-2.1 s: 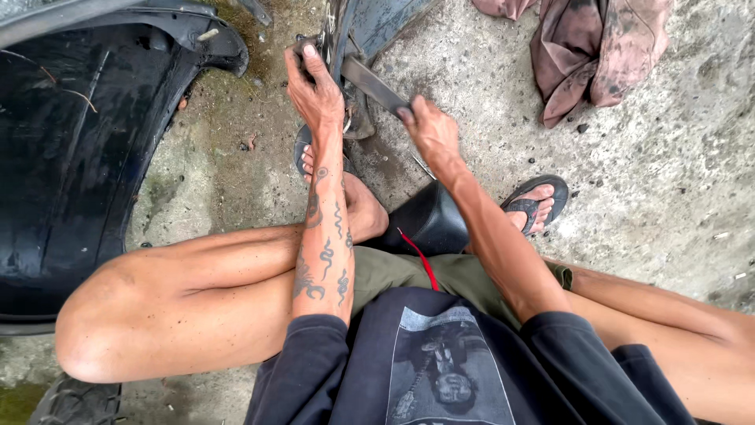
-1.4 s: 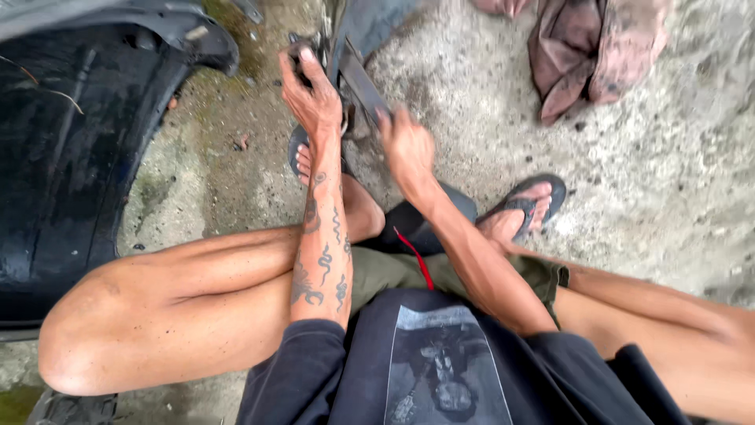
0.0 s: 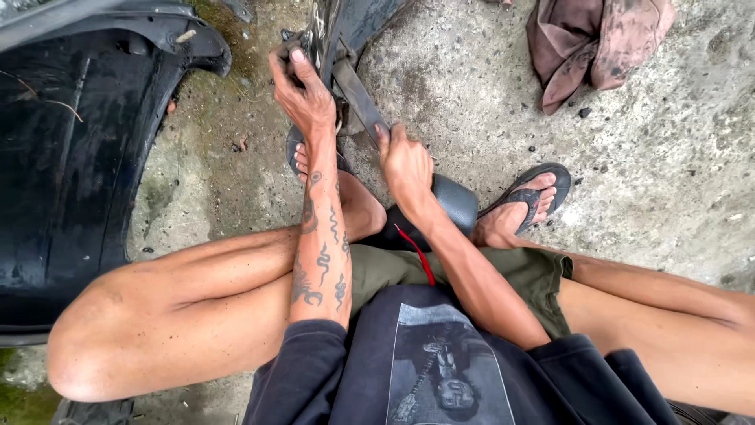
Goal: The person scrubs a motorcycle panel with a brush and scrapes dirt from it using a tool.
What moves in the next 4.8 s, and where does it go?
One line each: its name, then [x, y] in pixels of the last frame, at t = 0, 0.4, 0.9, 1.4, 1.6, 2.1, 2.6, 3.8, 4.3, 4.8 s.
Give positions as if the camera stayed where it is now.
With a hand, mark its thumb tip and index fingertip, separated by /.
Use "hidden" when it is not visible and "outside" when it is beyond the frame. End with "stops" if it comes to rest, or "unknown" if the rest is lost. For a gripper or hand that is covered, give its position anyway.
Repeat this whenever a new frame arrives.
dark-handled wire brush: [366, 109] [401, 123] [367, 107] [376, 104] [382, 108] [374, 105] [381, 104] outside outside hidden
blue-gray metal scooter side panel: [360, 24] [358, 17] [365, 20] [363, 4] [369, 1] outside outside outside outside outside
left hand: [294, 54]/[300, 45] [290, 53]/[297, 51] [298, 67]/[300, 59] [303, 66]/[309, 58] [303, 69]/[308, 57] [303, 58]/[313, 54] [302, 53]/[311, 48] [344, 57]/[319, 21] [350, 61]/[326, 24] outside
right hand: [381, 124]/[389, 135] [404, 137]/[412, 150] [356, 91]/[359, 108] [364, 88]/[367, 92] [366, 95]/[368, 99] [373, 75]/[364, 72] [368, 79]/[368, 95] outside outside unknown

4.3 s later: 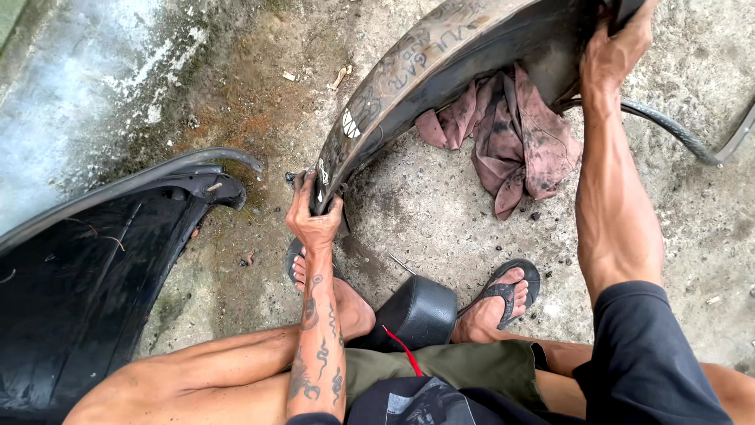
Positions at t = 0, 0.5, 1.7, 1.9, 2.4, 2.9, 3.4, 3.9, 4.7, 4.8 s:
dark-handled wire brush: [624, 13] hidden [509, 164] [398, 234] [370, 212] [375, 242] [372, 228] [372, 210] [377, 229] [374, 235]
blue-gray metal scooter side panel: [478, 50] [564, 123] [517, 169] [507, 166] [513, 179] [514, 183] [512, 194] [509, 197] [500, 201] [499, 196]
left hand: [330, 194]/[311, 173] [370, 147]/[353, 126] [341, 178]/[343, 175] [344, 191]/[345, 185] [348, 189]/[349, 188] [346, 186]/[353, 189] [348, 187]/[355, 191] [345, 183]/[353, 184] [343, 186]/[348, 183] [342, 180]/[347, 189]

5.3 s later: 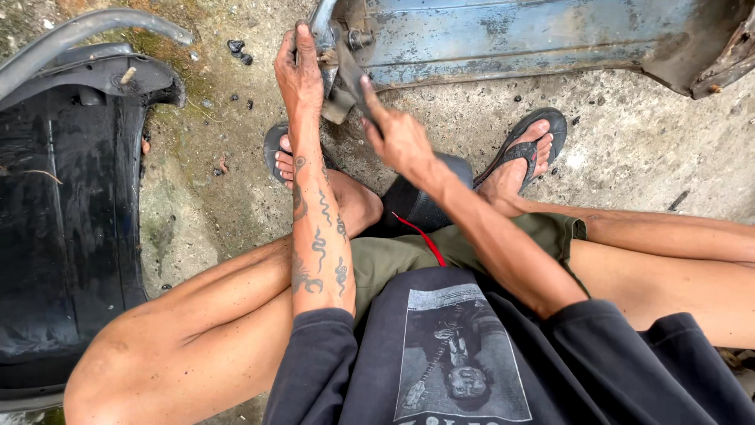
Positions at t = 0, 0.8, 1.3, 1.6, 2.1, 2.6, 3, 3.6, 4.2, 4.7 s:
dark-handled wire brush: [359, 90] [348, 70] [349, 63] [353, 47] [364, 55] [376, 58] [371, 41] [390, 88] [383, 71] [399, 91]
blue-gray metal scooter side panel: [528, 29] [528, 31] [533, 24] [536, 16] [535, 11] [538, 0] [540, 1] outside stops
left hand: [301, 33]/[319, 44] [300, 36]/[309, 39] [298, 29]/[318, 38] [304, 24]/[318, 38] [304, 26]/[303, 34] [305, 27]/[313, 36] [304, 23]/[313, 37] [300, 23]/[312, 34] [299, 24]/[305, 31] [302, 27]/[313, 44]
right hand: [368, 121]/[368, 79] [353, 108]/[354, 64] [352, 102]/[358, 53] [358, 89]/[370, 40] [369, 95]/[375, 50] [378, 84]/[395, 43] [371, 79]/[389, 35] [394, 64]/[391, 78] [379, 60]/[377, 53] [393, 79]/[382, 94]

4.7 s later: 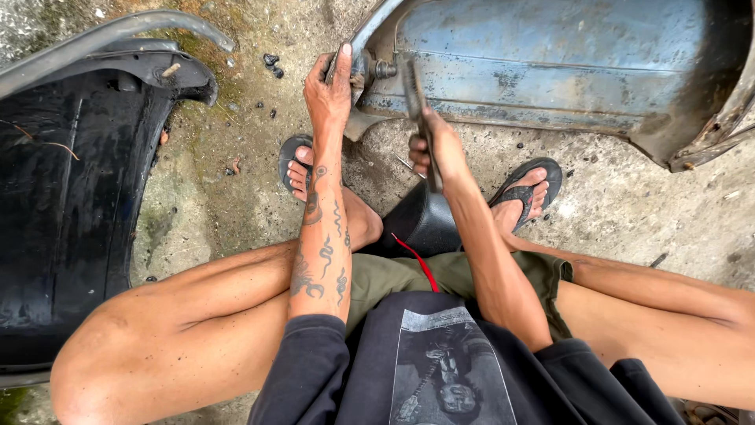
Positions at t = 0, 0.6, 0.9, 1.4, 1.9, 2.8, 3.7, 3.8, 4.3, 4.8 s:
dark-handled wire brush: [421, 120] [389, 87] [390, 78] [399, 108] [375, 112] [380, 90] [388, 116] [386, 131] [441, 113] [409, 100]
blue-gray metal scooter side panel: [560, 54] [558, 60] [556, 69] [561, 69] [558, 64] [551, 78] [553, 77] [551, 79] [548, 77] [561, 57]
right hand: [417, 110]/[405, 121] [392, 111]/[405, 75] [393, 109]/[407, 74] [397, 107]/[402, 98] [377, 104]/[379, 98] [381, 112]/[393, 73] [394, 131]/[402, 102] [388, 139]/[386, 111] [443, 129]/[433, 108] [411, 95]/[403, 102]

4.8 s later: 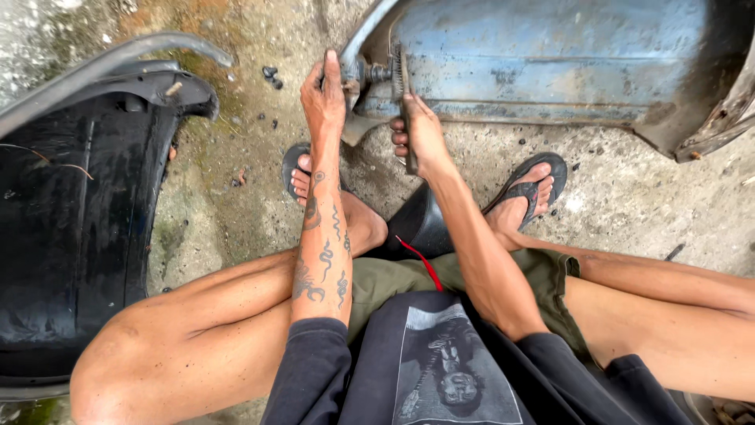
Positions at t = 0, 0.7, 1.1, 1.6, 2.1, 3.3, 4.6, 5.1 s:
dark-handled wire brush: [405, 104] [388, 117] [381, 93] [387, 82] [395, 110] [390, 82] [397, 121] [376, 86]
right hand: [407, 98]/[399, 105] [388, 142]/[399, 108] [380, 128]/[387, 88] [391, 114]/[399, 76] [392, 110]/[385, 109] [398, 115]/[403, 81] [390, 138]/[403, 109] [378, 131]/[377, 87]

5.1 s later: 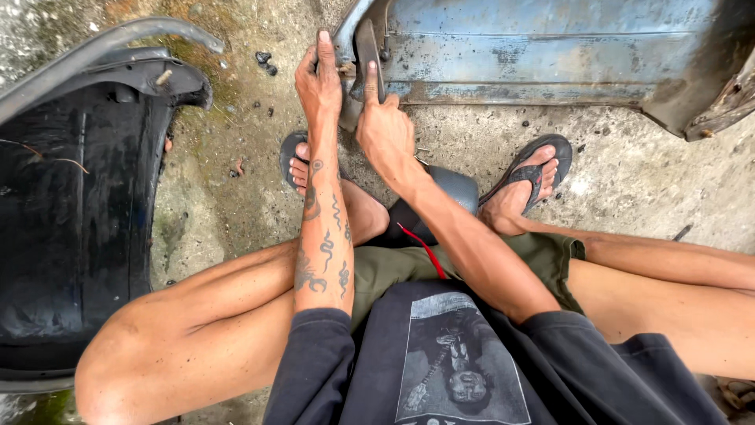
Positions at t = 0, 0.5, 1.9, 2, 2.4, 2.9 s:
dark-handled wire brush: [370, 71] [368, 99] [403, 69] [398, 109] [494, 76] outside
blue-gray metal scooter side panel: [550, 42] [555, 38] [543, 37] [544, 35] outside [557, 18]
left hand: [324, 40]/[333, 71] [323, 39]/[341, 61] [316, 38]/[335, 60] [318, 36]/[335, 54] [314, 31]/[327, 43] outside
right hand: [374, 118]/[372, 72] [371, 115]/[381, 76] [411, 94]/[416, 56] [408, 119]/[412, 79] [474, 98]/[483, 79] outside

